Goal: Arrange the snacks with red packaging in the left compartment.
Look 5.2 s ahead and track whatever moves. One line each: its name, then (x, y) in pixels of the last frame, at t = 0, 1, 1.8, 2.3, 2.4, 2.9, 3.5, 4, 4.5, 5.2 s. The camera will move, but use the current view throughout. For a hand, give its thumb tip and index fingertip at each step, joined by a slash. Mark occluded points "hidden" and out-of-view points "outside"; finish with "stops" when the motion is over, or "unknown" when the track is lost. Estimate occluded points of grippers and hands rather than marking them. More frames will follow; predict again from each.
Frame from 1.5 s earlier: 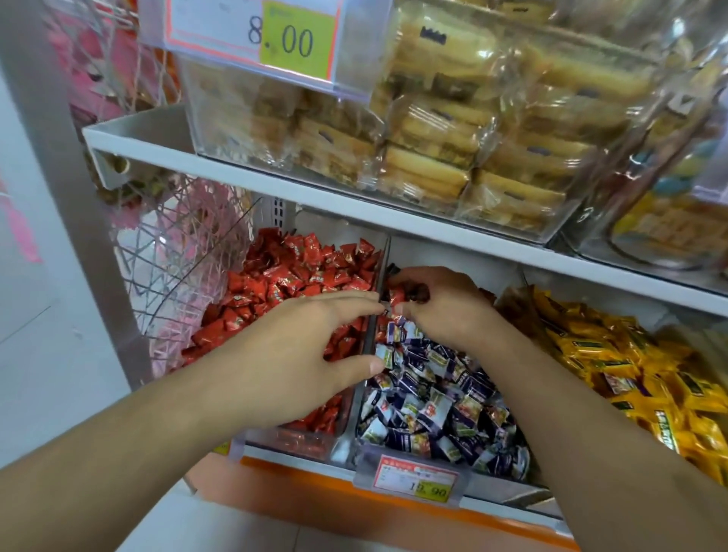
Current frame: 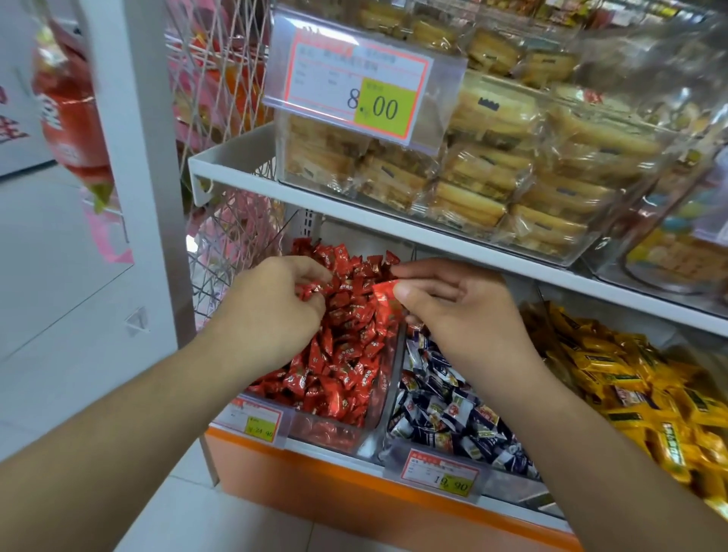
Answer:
red wrapped candy: hidden hidden (434, 319) (412, 367) (413, 365) (421, 356) (430, 346) hidden hidden hidden
left hand: (320, 294)/(336, 278) (420, 369)/(426, 311) (417, 356)/(418, 305) (389, 326)/(393, 282) (414, 347)/(418, 297) (417, 357)/(427, 310) (412, 350)/(421, 308) (362, 324)/(371, 285) (420, 346)/(424, 295) (418, 337)/(418, 301)
right hand: (400, 288)/(397, 275) (422, 317)/(412, 306) (446, 314)/(450, 314) (410, 361)/(407, 342) (404, 381)/(401, 362) (406, 356)/(406, 346) (430, 337)/(437, 329) (491, 331)/(468, 320) (450, 325)/(447, 298) (454, 294)/(463, 278)

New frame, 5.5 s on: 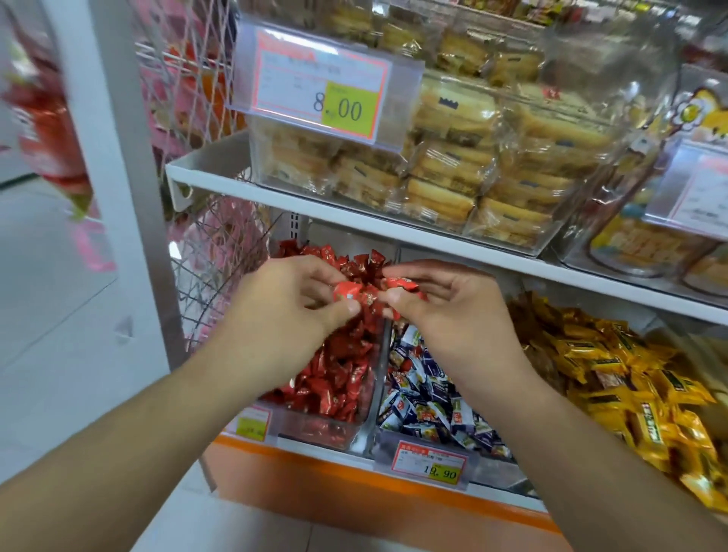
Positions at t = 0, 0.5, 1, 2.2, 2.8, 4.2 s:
bunch of red wrapped candies: hidden (444, 308) (444, 308) (465, 298) (401, 315) hidden
left hand: (357, 306)/(347, 291) (376, 328)/(384, 270) (409, 346)/(411, 286) (408, 346)/(412, 295) (399, 322)/(408, 302) (409, 345)/(412, 291)
right hand: (389, 294)/(387, 273) (457, 308)/(446, 277) (461, 306)/(451, 288) (477, 294)/(474, 295) (408, 319)/(414, 307) (472, 311)/(465, 301)

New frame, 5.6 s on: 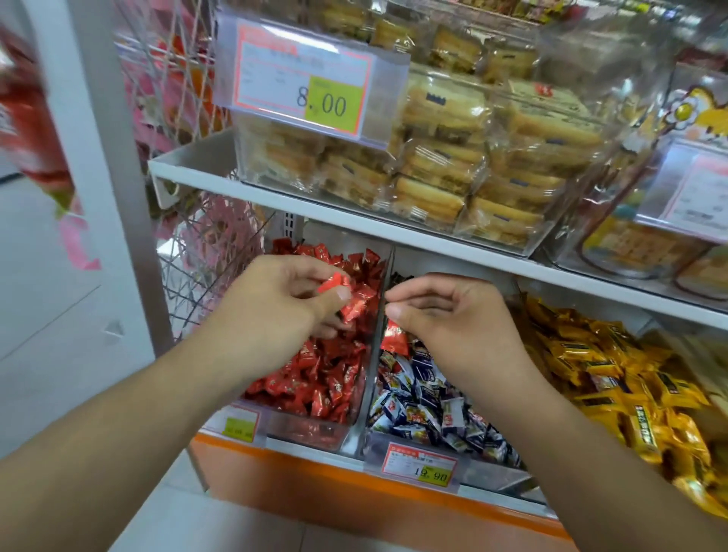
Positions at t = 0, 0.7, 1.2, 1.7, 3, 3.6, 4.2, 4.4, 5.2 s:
red wrapped candy: (395, 339) (395, 339) (395, 339) (412, 351) (417, 356) (373, 321) hidden hidden hidden
red wrapped candy: hidden hidden hidden hidden hidden (435, 350) (429, 351) (435, 329) hidden
left hand: (344, 292)/(348, 284) (395, 347)/(400, 294) (397, 350)/(399, 297) (394, 346)/(396, 298) (395, 346)/(396, 309) (367, 307)/(361, 302) (392, 346)/(400, 307) (392, 333)/(396, 303) (397, 353)/(402, 304)
right hand: (389, 309)/(389, 301) (395, 367)/(384, 350) (412, 354)/(410, 337) (428, 335)/(423, 343) (436, 354)/(425, 348) (421, 316)/(416, 295) (445, 347)/(436, 353) (449, 315)/(445, 320) (436, 341)/(431, 326)

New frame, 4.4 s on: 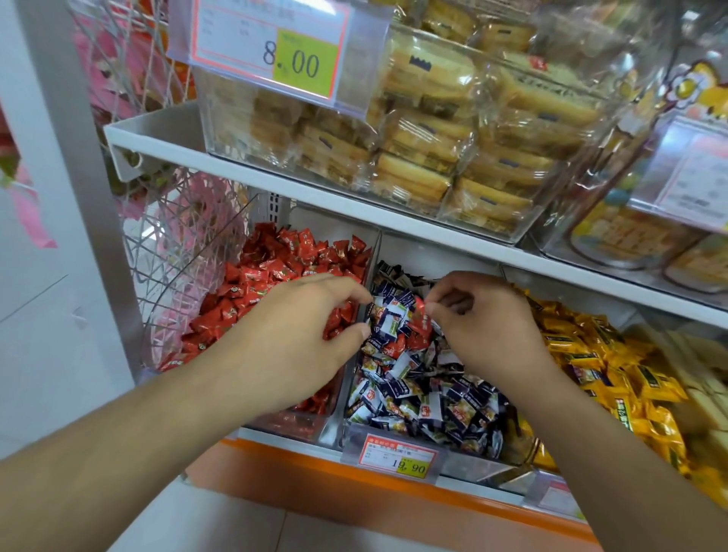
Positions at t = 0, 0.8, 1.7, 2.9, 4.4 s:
red wrapped candy: (416, 343) (416, 343) hidden (405, 295) hidden
left hand: (372, 321)/(378, 291) (377, 343)/(385, 292) (382, 301)/(379, 285) (385, 323)/(383, 278) (380, 346)/(389, 292)
right hand: (433, 305)/(429, 310) (420, 331)/(416, 315) (375, 323)/(378, 302) (409, 298)/(417, 295) (396, 340)/(389, 311)

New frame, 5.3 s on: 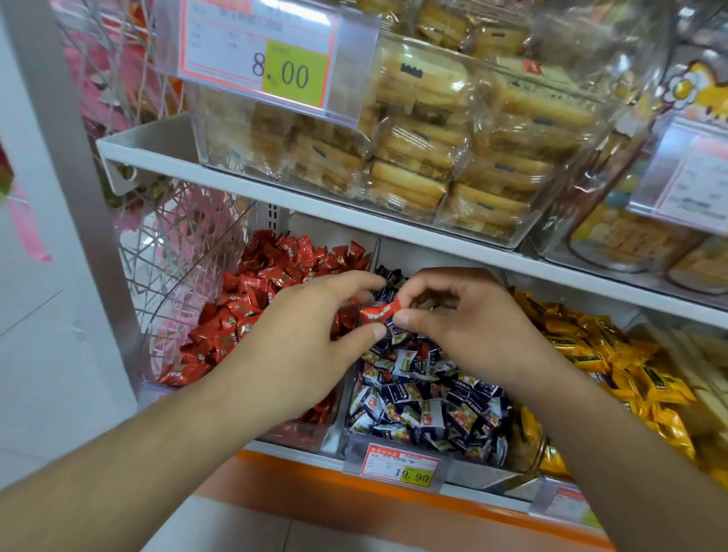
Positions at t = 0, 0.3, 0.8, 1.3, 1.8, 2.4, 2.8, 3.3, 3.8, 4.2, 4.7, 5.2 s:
red wrapped candy: hidden hidden hidden (394, 358) (405, 321) (361, 307) hidden hidden hidden hidden hidden hidden
red wrapped candy: hidden hidden hidden hidden hidden hidden hidden (413, 322) (319, 291) hidden hidden hidden
left hand: (388, 324)/(394, 280) (293, 307)/(308, 270) (374, 338)/(384, 283) (372, 338)/(384, 283) (370, 332)/(380, 299) (378, 322)/(380, 303) (366, 332)/(369, 291) (367, 331)/(372, 301) (329, 307)/(329, 286) (386, 344)/(382, 288) (381, 342)/(384, 300) (381, 343)/(382, 300)
right hand: (396, 313)/(399, 315) (430, 298)/(431, 304) (417, 310)/(409, 308) (417, 351)/(405, 343) (422, 316)/(419, 312) (380, 309)/(386, 290) (403, 352)/(401, 363) (431, 311)/(428, 320) (422, 293)/(416, 299) (418, 366)/(413, 339) (423, 346)/(418, 335) (431, 351)/(419, 349)

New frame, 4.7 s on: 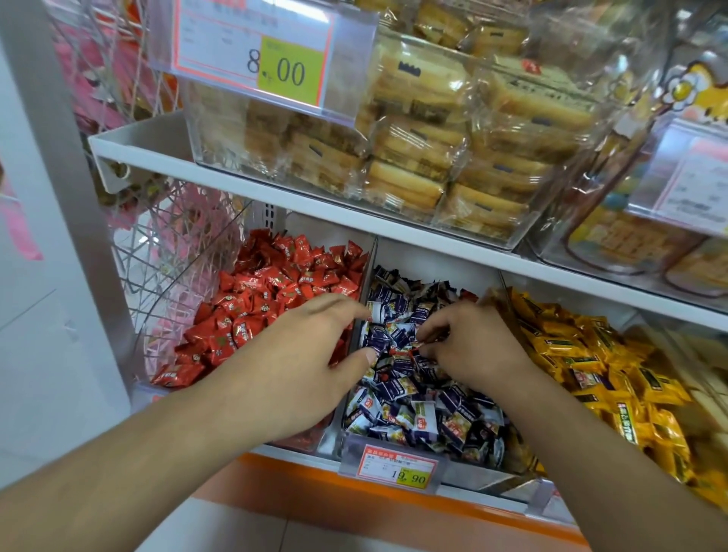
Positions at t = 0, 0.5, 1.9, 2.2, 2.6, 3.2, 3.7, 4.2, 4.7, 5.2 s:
red wrapped candy: hidden hidden hidden hidden hidden (376, 364) (353, 310) hidden hidden hidden
left hand: (378, 343)/(381, 300) (378, 344)/(380, 300) (375, 355)/(385, 302) (372, 350)/(386, 303) (371, 355)/(388, 306) (372, 355)/(387, 310) (385, 335)/(383, 294) (372, 354)/(383, 299) stops
right hand: (420, 346)/(415, 336) (428, 352)/(416, 349) (414, 357)/(410, 355) (381, 360)/(380, 362) (392, 375)/(387, 366) (401, 368)/(396, 375) (388, 326)/(388, 334) (380, 389)/(372, 374) (397, 365)/(389, 366) (400, 366)/(393, 374)

